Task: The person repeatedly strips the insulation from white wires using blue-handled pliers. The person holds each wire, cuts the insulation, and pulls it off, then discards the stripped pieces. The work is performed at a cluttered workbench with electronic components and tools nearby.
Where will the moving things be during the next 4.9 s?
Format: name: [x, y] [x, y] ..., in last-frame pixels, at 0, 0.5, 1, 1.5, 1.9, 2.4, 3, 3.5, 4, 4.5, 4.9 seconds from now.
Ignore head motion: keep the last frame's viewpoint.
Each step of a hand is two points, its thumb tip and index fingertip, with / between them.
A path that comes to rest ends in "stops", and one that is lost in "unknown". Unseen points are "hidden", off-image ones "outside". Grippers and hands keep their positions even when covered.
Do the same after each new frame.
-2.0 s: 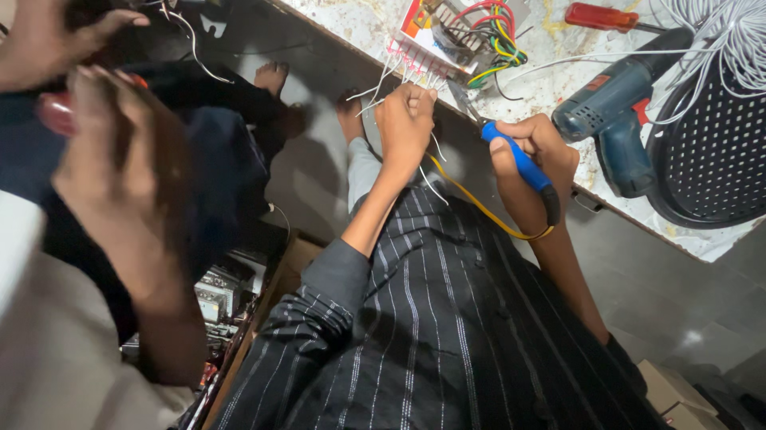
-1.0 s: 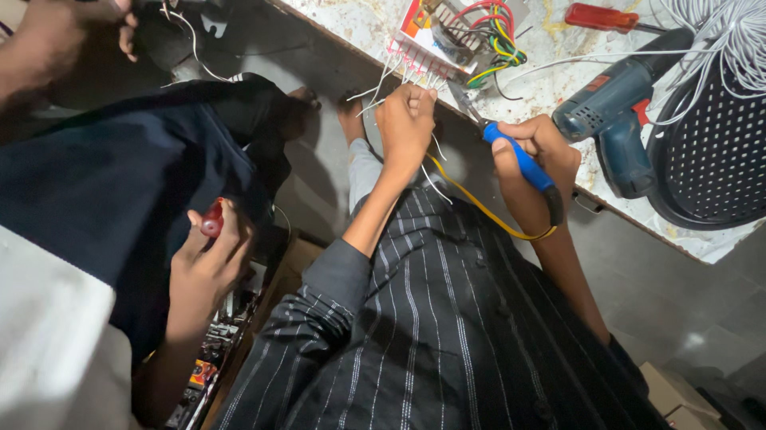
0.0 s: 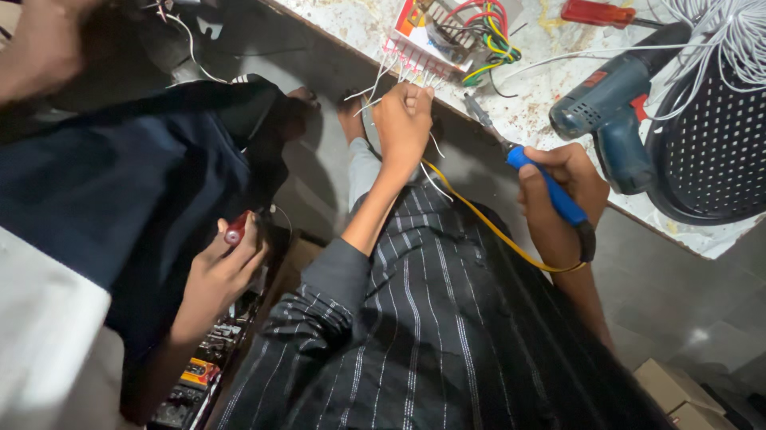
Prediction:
blue-handled soldering iron: [545, 183] [550, 187] [552, 190] [554, 188] [555, 188] [555, 188] [558, 189] [559, 185] [558, 182] [562, 186] [571, 220]
short white wires: [403, 93] [404, 93] [404, 93] [404, 93] [404, 93] [399, 91] [391, 86] stops
left hand: [428, 89]/[424, 100] [427, 89]/[422, 102] [427, 89]/[422, 100] [427, 89]/[423, 100] [426, 90]/[423, 101] [423, 85]/[417, 92] [425, 79]/[419, 73] [423, 76]/[413, 75] [423, 84]/[411, 79] [423, 83]/[416, 82] [425, 83]/[418, 84]
right hand: [526, 166]/[533, 160] [532, 171]/[537, 163] [535, 172]/[539, 165] [537, 170]/[542, 164] [537, 170]/[543, 163] [536, 169]/[543, 162] [540, 170]/[546, 165] [540, 165]/[545, 162] [540, 162]/[545, 157] [543, 167]/[549, 160] [554, 198]/[564, 185]

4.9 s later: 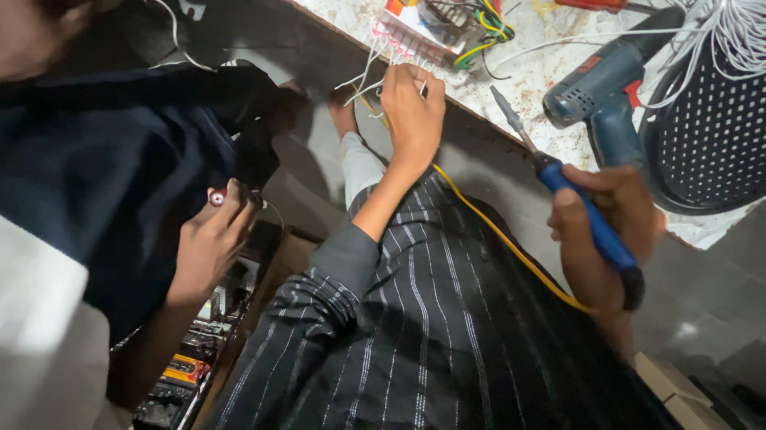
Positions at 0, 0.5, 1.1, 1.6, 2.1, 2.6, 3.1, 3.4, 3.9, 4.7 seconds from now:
blue-handled soldering iron: [582, 211] [437, 97] [361, 38] [370, 31] [549, 205] [526, 145] [518, 135] [517, 135] [518, 136] [527, 143]
short white wires: [394, 75] [382, 79] [362, 93] [362, 88] [403, 68] stops
left hand: [431, 76]/[424, 77] [434, 84]/[425, 76] [465, 123]/[445, 92] [461, 93]/[457, 94] [442, 73]/[433, 75] stops
right hand: [565, 189]/[574, 177] [411, 81]/[419, 63] [338, 24]/[345, 8] [341, 10]/outside [533, 188]/[544, 174] [511, 128]/[516, 124] [503, 119]/[509, 116] [503, 118]/[508, 113] [503, 119]/[508, 114] [511, 123]/[516, 120]

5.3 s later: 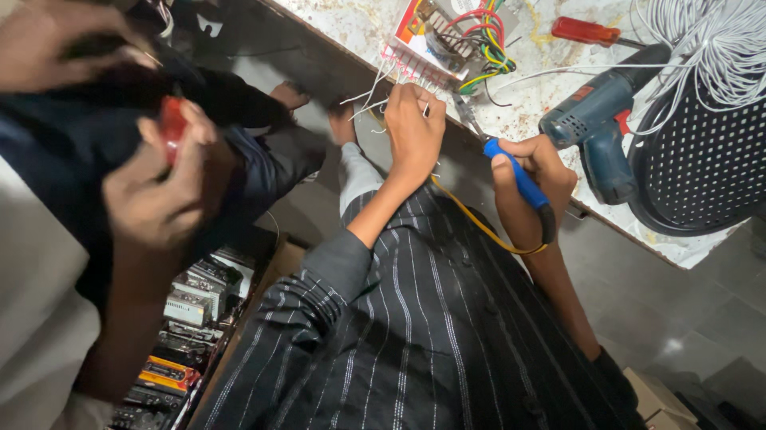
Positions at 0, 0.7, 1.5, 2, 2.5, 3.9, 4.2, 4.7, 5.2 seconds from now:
blue-handled soldering iron: [515, 173] [530, 185] [555, 194] [554, 202] [561, 199] [460, 278] [371, 267] [352, 200] [281, 73]
short white wires: [399, 92] [405, 100] [407, 112] [392, 116] [393, 106] [369, 247] stops
left hand: [435, 99]/[426, 100] [430, 99]/[425, 100] [397, 134]/[394, 142] [408, 91]/[399, 85] [403, 82]/[397, 79] [366, 198]/[390, 199] [353, 223]/[373, 236] [332, 180]/[348, 184] [264, 269]/[279, 260]
right hand: [500, 154]/[505, 150] [515, 164]/[518, 163] [532, 168]/[534, 163] [532, 173]/[533, 168] [538, 172]/[540, 166] [436, 257]/[448, 225] [381, 259]/[362, 222] [362, 198]/[360, 178] [287, 80]/[295, 62]

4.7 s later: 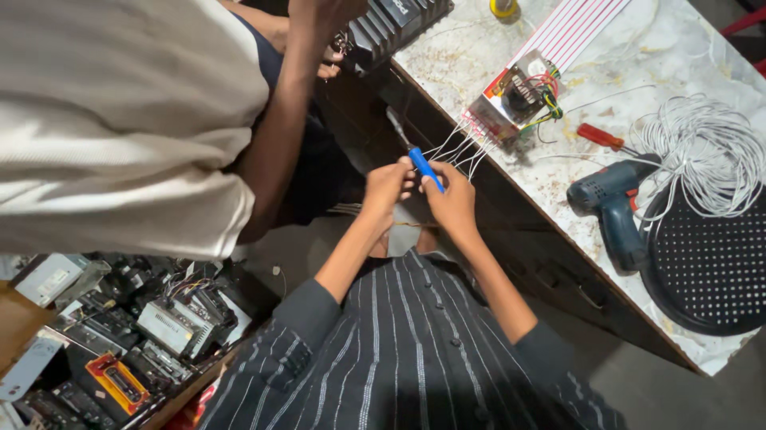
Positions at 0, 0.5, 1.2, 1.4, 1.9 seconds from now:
blue-handled soldering iron: [425, 168] [387, 95] [393, 85] [401, 82] [419, 84]
left hand: [409, 158]/[416, 169] [315, 230]/[327, 230] [315, 244]/[322, 237] [312, 243]/[317, 238] [366, 208]/[371, 217]
right hand: [426, 178]/[428, 164] [386, 102]/[395, 94] [392, 85]/[398, 84] [398, 86]/[403, 85] [462, 178]/[472, 154]

